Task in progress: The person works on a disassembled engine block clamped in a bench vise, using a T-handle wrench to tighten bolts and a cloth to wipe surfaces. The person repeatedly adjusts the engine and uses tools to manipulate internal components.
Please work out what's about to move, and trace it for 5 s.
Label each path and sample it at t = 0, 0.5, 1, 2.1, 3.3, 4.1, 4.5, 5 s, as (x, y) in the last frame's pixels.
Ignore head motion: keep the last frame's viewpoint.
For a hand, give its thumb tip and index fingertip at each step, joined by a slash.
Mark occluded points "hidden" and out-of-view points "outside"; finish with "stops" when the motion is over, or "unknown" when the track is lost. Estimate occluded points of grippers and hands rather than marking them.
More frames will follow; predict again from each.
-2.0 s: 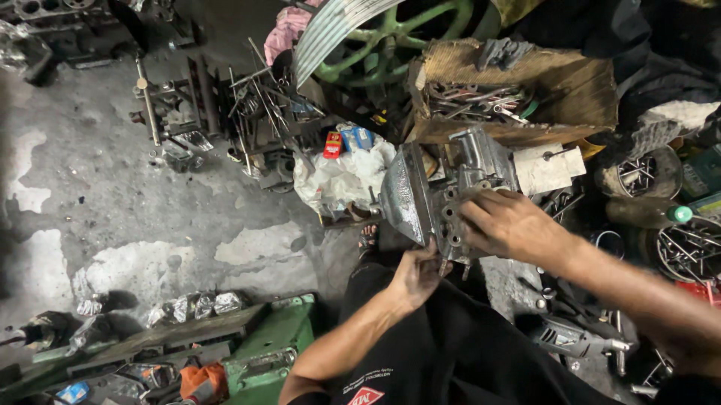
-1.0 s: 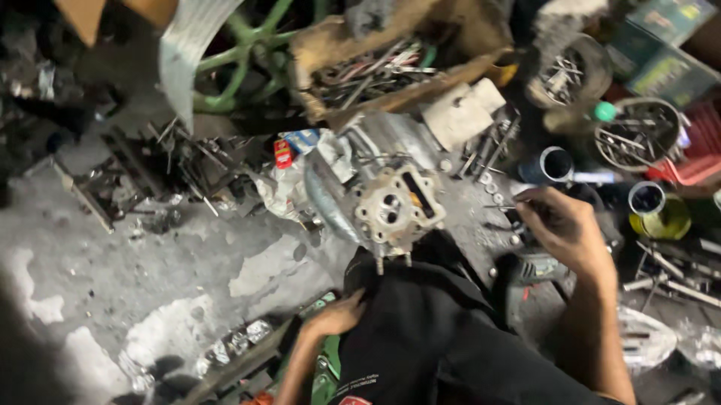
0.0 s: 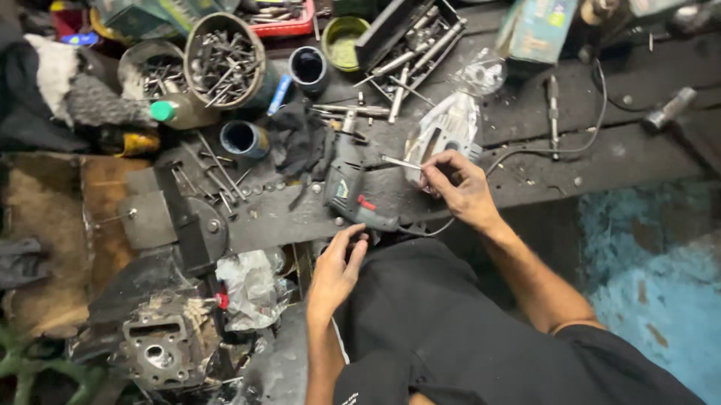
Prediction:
steel engine valve: (406, 164) (366, 214) hidden (333, 396) (397, 348) (349, 396) (324, 359) (378, 237)
dark grey cloth rag: (297, 141) (297, 141) (302, 176) (359, 294) (304, 359) (367, 369) (351, 358) (255, 253)
left hand: (364, 244)/(360, 226) (376, 317)/(365, 295) (374, 363)/(364, 337) (359, 323)/(352, 320) (314, 351)/(308, 343) (362, 357)/(351, 348) (360, 336)/(356, 325) (233, 236)/(236, 228)
right hand: (430, 171)/(427, 168) (380, 233)/(372, 236) (338, 214)/(310, 217) (372, 378)/(361, 404) (424, 342)/(421, 342) (384, 391)/(384, 401) (379, 356)/(365, 377) (406, 243)/(409, 244)

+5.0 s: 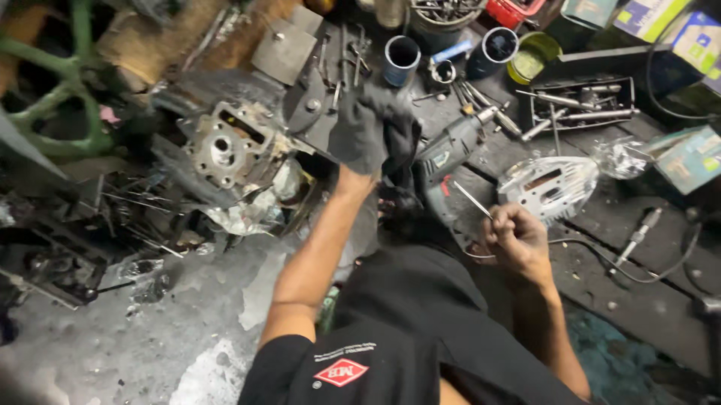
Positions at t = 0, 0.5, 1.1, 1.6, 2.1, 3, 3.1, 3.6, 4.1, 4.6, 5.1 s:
steel engine valve: (474, 201) (350, 167) (190, 124) (175, 136) (176, 138) (181, 135) (178, 134) (179, 136) stops
dark grey cloth rag: (377, 133) (255, 175) stops
left hand: (368, 107)/(374, 104) (365, 160)/(367, 139) (266, 208)/(272, 197) (237, 208)/(238, 189) (234, 187)/(239, 169) (237, 178)/(242, 165) (237, 178)/(242, 164) (243, 177)/(251, 166) (236, 173)/(243, 162) (232, 174)/(238, 161) (231, 178)/(241, 162)
right hand: (498, 221)/(495, 226) (455, 119)/(449, 104) (191, 105)/(185, 87) (185, 135)/(170, 125) (203, 141)/(170, 134) (220, 142)/(174, 129) (216, 141)/(171, 128) (195, 142)/(179, 134) (195, 148)/(191, 140) (206, 143)/(182, 134) (206, 145)/(179, 137)

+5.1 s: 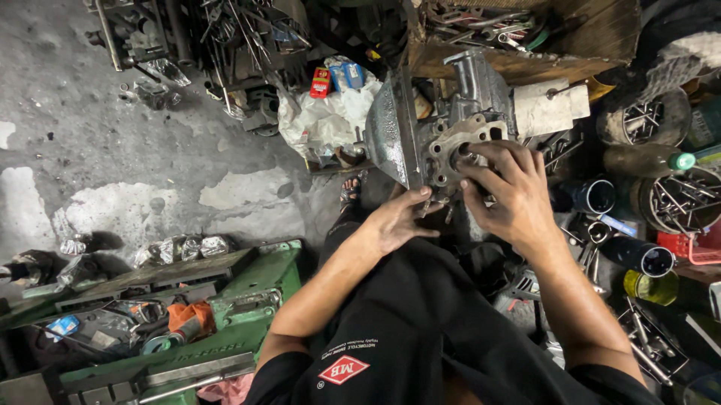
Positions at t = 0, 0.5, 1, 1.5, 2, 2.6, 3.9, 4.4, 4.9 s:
steel engine valve: (458, 163) (458, 161) (460, 162) (460, 163) (460, 164) (459, 163) (459, 162) (544, 114) (536, 182)
left hand: (424, 195)/(427, 178) (423, 194)/(429, 181) (423, 193)/(431, 185) (422, 193)/(431, 186) (424, 194)/(431, 180) (425, 193)/(427, 177) (425, 193)/(422, 175) (424, 192)/(426, 178) (355, 247)/(347, 232)
right hand: (469, 185)/(465, 164) (470, 185)/(465, 162) (470, 188)/(465, 164) (470, 188)/(466, 164) (469, 190)/(465, 164) (468, 188)/(466, 164) (471, 181)/(463, 161) (520, 96)/(530, 61) (546, 194)/(548, 182)

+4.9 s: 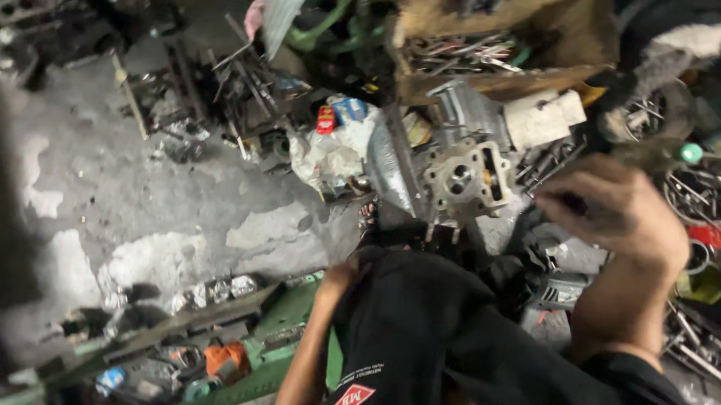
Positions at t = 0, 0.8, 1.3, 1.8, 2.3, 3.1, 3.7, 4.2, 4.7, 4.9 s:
steel engine valve: (532, 197) (519, 286) (508, 305) hidden hidden hidden (552, 264) (519, 260) (517, 242) (514, 240)
left hand: (373, 275)/(364, 261) (505, 284)/(505, 279) (505, 304)/(509, 294) (493, 310)/(497, 302) (489, 313)/(493, 304) (482, 310)/(503, 314) (539, 282)/(534, 275) (526, 267)/(515, 257) (518, 259)/(502, 247) (513, 257)/(493, 242)
right hand: (543, 207)/(543, 196) (536, 301)/(542, 287) (527, 253)/(532, 249) (591, 251)/(598, 236) (608, 229)/(611, 222) (643, 248)/(630, 215) (566, 298)/(535, 235) (505, 285)/(530, 231) (494, 271)/(531, 230) (496, 267)/(531, 231)

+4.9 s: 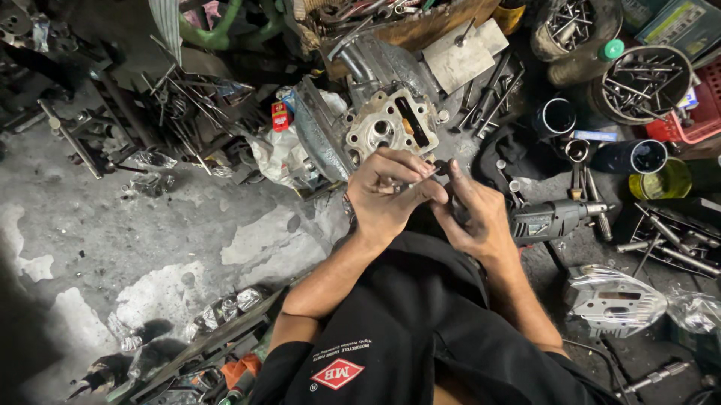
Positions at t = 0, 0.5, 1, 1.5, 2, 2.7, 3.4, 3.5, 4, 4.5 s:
steel engine valve: (431, 170) (429, 176) (422, 203) (425, 206) (453, 196) (443, 194) (425, 203) (424, 199) (459, 209) (459, 204)
left hand: (437, 188)/(411, 177) (437, 185)/(409, 172) (407, 194)/(405, 193) (408, 205)/(402, 196) (442, 211)/(431, 207) (433, 209)/(412, 206) (431, 207)/(404, 203) (431, 206)/(403, 200) (439, 224)/(430, 218) (439, 219)/(428, 214)
right hand: (437, 206)/(452, 158) (471, 193)/(463, 147) (529, 150)/(564, 118) (531, 198)/(483, 152) (526, 222)/(459, 171) (462, 234)/(461, 179) (452, 247)/(459, 183) (447, 243)/(460, 189) (469, 249)/(474, 173) (448, 238)/(477, 192)

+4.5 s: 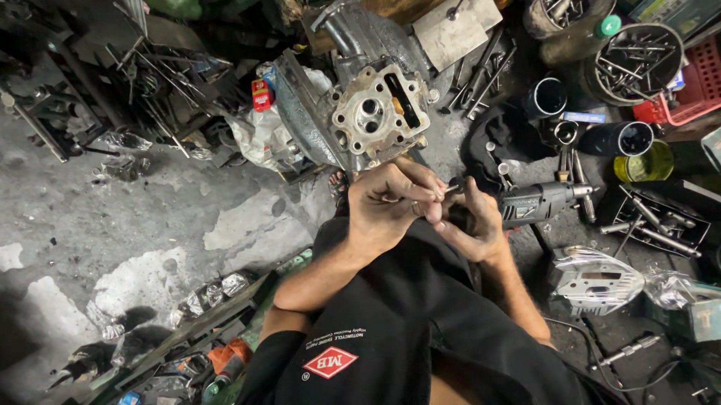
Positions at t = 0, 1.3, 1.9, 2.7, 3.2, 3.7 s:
steel engine valve: (451, 188) (440, 153) (424, 103) (374, 141) (356, 138) (359, 133)
left hand: (432, 205)/(421, 199) (420, 189)/(415, 192) (328, 173)/(327, 175) (243, 52)/(227, 51) (253, 49)/(238, 49) (237, 80)/(223, 79)
right hand: (439, 223)/(471, 175) (432, 207)/(446, 156) (397, 93)/(428, 66) (359, 117)/(340, 90) (357, 89)/(353, 60) (443, 12)/outside

